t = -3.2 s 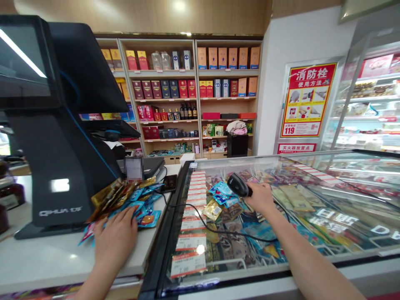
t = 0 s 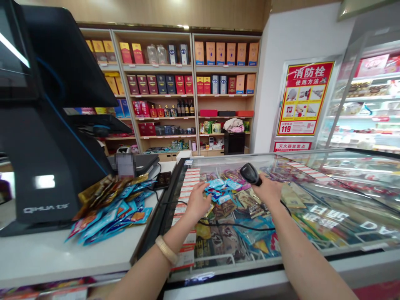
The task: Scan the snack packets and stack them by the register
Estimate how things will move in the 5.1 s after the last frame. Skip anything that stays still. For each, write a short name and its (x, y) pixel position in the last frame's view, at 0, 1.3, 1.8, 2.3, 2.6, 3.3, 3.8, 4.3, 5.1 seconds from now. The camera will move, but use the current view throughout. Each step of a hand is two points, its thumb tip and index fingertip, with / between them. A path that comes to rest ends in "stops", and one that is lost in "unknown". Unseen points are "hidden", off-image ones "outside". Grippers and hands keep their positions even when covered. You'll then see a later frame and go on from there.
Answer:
black barcode scanner: (251, 174) (228, 188) (226, 188) (220, 193) (219, 194) (220, 193) (244, 175) (240, 178) (226, 190)
blue snack packet: (216, 187) (205, 185) (205, 185) hidden hidden hidden hidden hidden hidden
blue snack packet: hidden (87, 221) (107, 210) (190, 188) (192, 189) (192, 192) (215, 186) (216, 186) hidden
left hand: (207, 196)/(209, 187) (63, 242)/(67, 239) (90, 213)/(88, 212) (184, 181)/(184, 178) (187, 183)/(186, 180) (186, 185)/(185, 182) (210, 186)/(209, 178) (187, 200)/(190, 188) (98, 238)/(97, 229)
right hand: (252, 183)/(255, 182) (233, 196)/(232, 191) (230, 197)/(229, 190) (225, 202)/(224, 195) (224, 203)/(223, 196) (228, 201)/(224, 194) (247, 184)/(249, 181) (244, 187)/(243, 182) (231, 199)/(229, 194)

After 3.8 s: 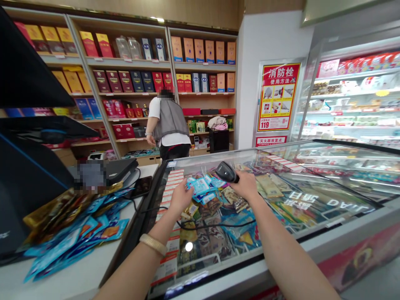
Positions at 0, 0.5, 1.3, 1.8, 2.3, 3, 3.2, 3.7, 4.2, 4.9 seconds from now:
black barcode scanner: (227, 172) (223, 176) (210, 190) (209, 190) (207, 190) (207, 189) (205, 192) (204, 193) (211, 184) (230, 172)
blue snack packet: hidden hidden (59, 252) (58, 248) (55, 229) (172, 187) (172, 187) (174, 190) (177, 190) (207, 191)
left hand: (193, 188)/(192, 180) (167, 206)/(170, 193) (54, 269)/(54, 257) (38, 282)/(44, 275) (27, 241)/(20, 249) (171, 190)/(165, 185) (170, 191)/(165, 186) (173, 193)/(169, 186) (175, 192)/(171, 186) (204, 191)/(202, 177)
right hand: (230, 182)/(232, 178) (227, 185)/(226, 180) (215, 198)/(213, 193) (214, 200)/(213, 194) (212, 199)/(212, 195) (213, 198)/(211, 192) (211, 202)/(209, 194) (209, 203)/(209, 196) (217, 194)/(215, 188) (232, 181)/(235, 178)

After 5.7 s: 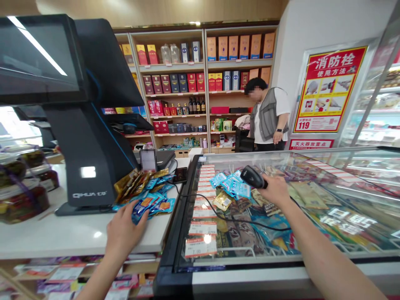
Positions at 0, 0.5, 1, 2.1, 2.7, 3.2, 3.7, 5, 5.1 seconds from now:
black barcode scanner: (253, 177) (249, 179) (248, 177) (238, 187) (240, 184) (266, 168) (263, 170) (249, 178) (246, 179)
blue snack packet: (143, 206) (144, 207) (164, 182) (212, 181) (213, 181) (240, 180) (249, 206) stops
blue snack packet: hidden hidden hidden (153, 205) (153, 205) (153, 205) (153, 205) (160, 187) (174, 183)
left hand: (144, 209)/(137, 202) (140, 216)/(141, 210) (157, 185)/(155, 183) (210, 184)/(206, 178) (210, 184)/(206, 179) (232, 180)/(224, 172) (227, 185)/(223, 174) (154, 185)/(153, 186) (170, 180)/(168, 181)
right hand: (259, 186)/(257, 181) (255, 189)/(252, 184) (253, 187)/(251, 183) (245, 196)/(243, 189) (248, 193)/(246, 188) (268, 178)/(271, 174) (264, 180)/(268, 176) (254, 187)/(251, 181) (252, 188)/(249, 181)

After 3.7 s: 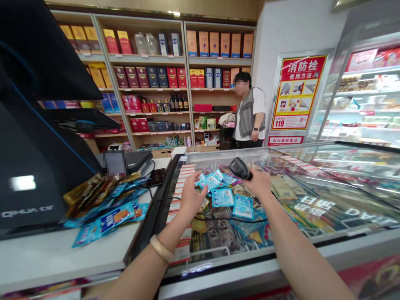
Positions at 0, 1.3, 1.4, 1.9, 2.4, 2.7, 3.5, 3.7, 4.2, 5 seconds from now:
black barcode scanner: (240, 168) (226, 177) (224, 178) (214, 187) (214, 188) (214, 189) (255, 166) (252, 166) (247, 168) (222, 181)
blue snack packet: (114, 219) (123, 196) (143, 189) (188, 184) (187, 186) (187, 187) (227, 185) (230, 194) (227, 194) hidden
blue snack packet: hidden hidden hidden (129, 214) (129, 214) (129, 214) (129, 214) (129, 214) (129, 214) (120, 218)
left hand: (204, 186)/(200, 175) (114, 195)/(115, 195) (136, 187)/(135, 187) (187, 184)/(184, 182) (187, 186)/(184, 184) (186, 187)/(183, 184) (224, 185)/(221, 176) (226, 189)/(223, 177) (165, 194)/(166, 182) (128, 215)/(132, 211)
right hand: (241, 178)/(244, 174) (231, 186)/(228, 180) (229, 188)/(227, 181) (221, 195)/(219, 189) (221, 196)/(219, 190) (221, 197)/(219, 191) (250, 173)/(257, 172) (250, 174)/(257, 172) (246, 176)/(251, 174) (227, 190)/(225, 186)

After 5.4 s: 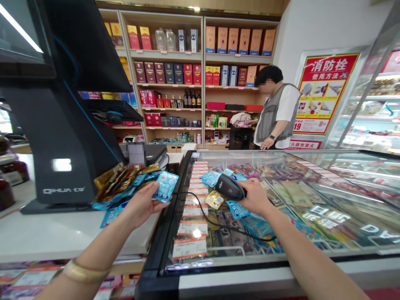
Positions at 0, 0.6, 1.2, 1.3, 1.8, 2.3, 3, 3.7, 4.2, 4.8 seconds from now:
black barcode scanner: (230, 187) (227, 190) (225, 191) (225, 191) (229, 187) (261, 169) (249, 174) (222, 198) (220, 199) (217, 201)
blue snack packet: (165, 187) (195, 182) (198, 184) (198, 184) (197, 184) (239, 184) (249, 195) hidden hidden hidden
blue snack packet: (135, 207) (135, 207) (135, 207) (135, 207) (135, 207) (135, 207) (135, 207) (132, 209) (173, 188) (187, 195)
left hand: (164, 185)/(162, 187) (195, 184)/(187, 182) (197, 186)/(189, 183) (197, 186)/(189, 183) (197, 185)/(189, 182) (235, 186)/(232, 180) (180, 194)/(180, 184) (131, 214)/(135, 204) (170, 189)/(166, 190) (185, 196)/(181, 195)
right hand: (237, 196)/(232, 191) (233, 199)/(231, 194) (232, 200)/(230, 195) (232, 200)/(230, 195) (236, 196)/(234, 191) (261, 179)/(263, 174) (252, 184)/(251, 179) (228, 205)/(224, 197) (228, 206)/(223, 199) (226, 210)/(220, 200)

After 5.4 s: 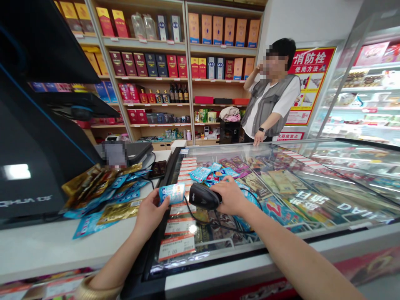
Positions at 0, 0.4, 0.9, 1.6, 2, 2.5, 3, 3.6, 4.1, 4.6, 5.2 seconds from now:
black barcode scanner: (205, 197) (231, 168) (238, 164) (220, 177) (214, 188) (212, 189) (209, 192) (205, 194) (211, 189) (251, 159) (246, 162)
blue snack packet: (172, 194) (189, 187) (230, 186) hidden hidden hidden hidden hidden hidden hidden hidden
gold snack packet: (120, 212) (120, 212) (120, 212) (130, 209) (129, 209) (135, 203) (172, 192) (171, 194) (172, 193) (224, 178) (232, 183)
left hand: (171, 196)/(167, 194) (183, 191)/(181, 187) (224, 185)/(221, 173) (128, 209)/(126, 201) (126, 214)/(116, 205) (131, 209)/(125, 210) (171, 203)/(165, 207) (170, 206)/(165, 209) (171, 205)/(166, 207) (220, 181)/(217, 182) (206, 186)/(205, 178)
right hand: (214, 205)/(208, 197) (233, 180)/(230, 175) (241, 174)/(241, 169) (225, 186)/(223, 181) (219, 195)/(216, 189) (217, 196)/(214, 189) (216, 200)/(213, 194) (214, 204)/(212, 199) (218, 196)/(216, 191) (250, 168)/(254, 166) (247, 171)/(249, 166)

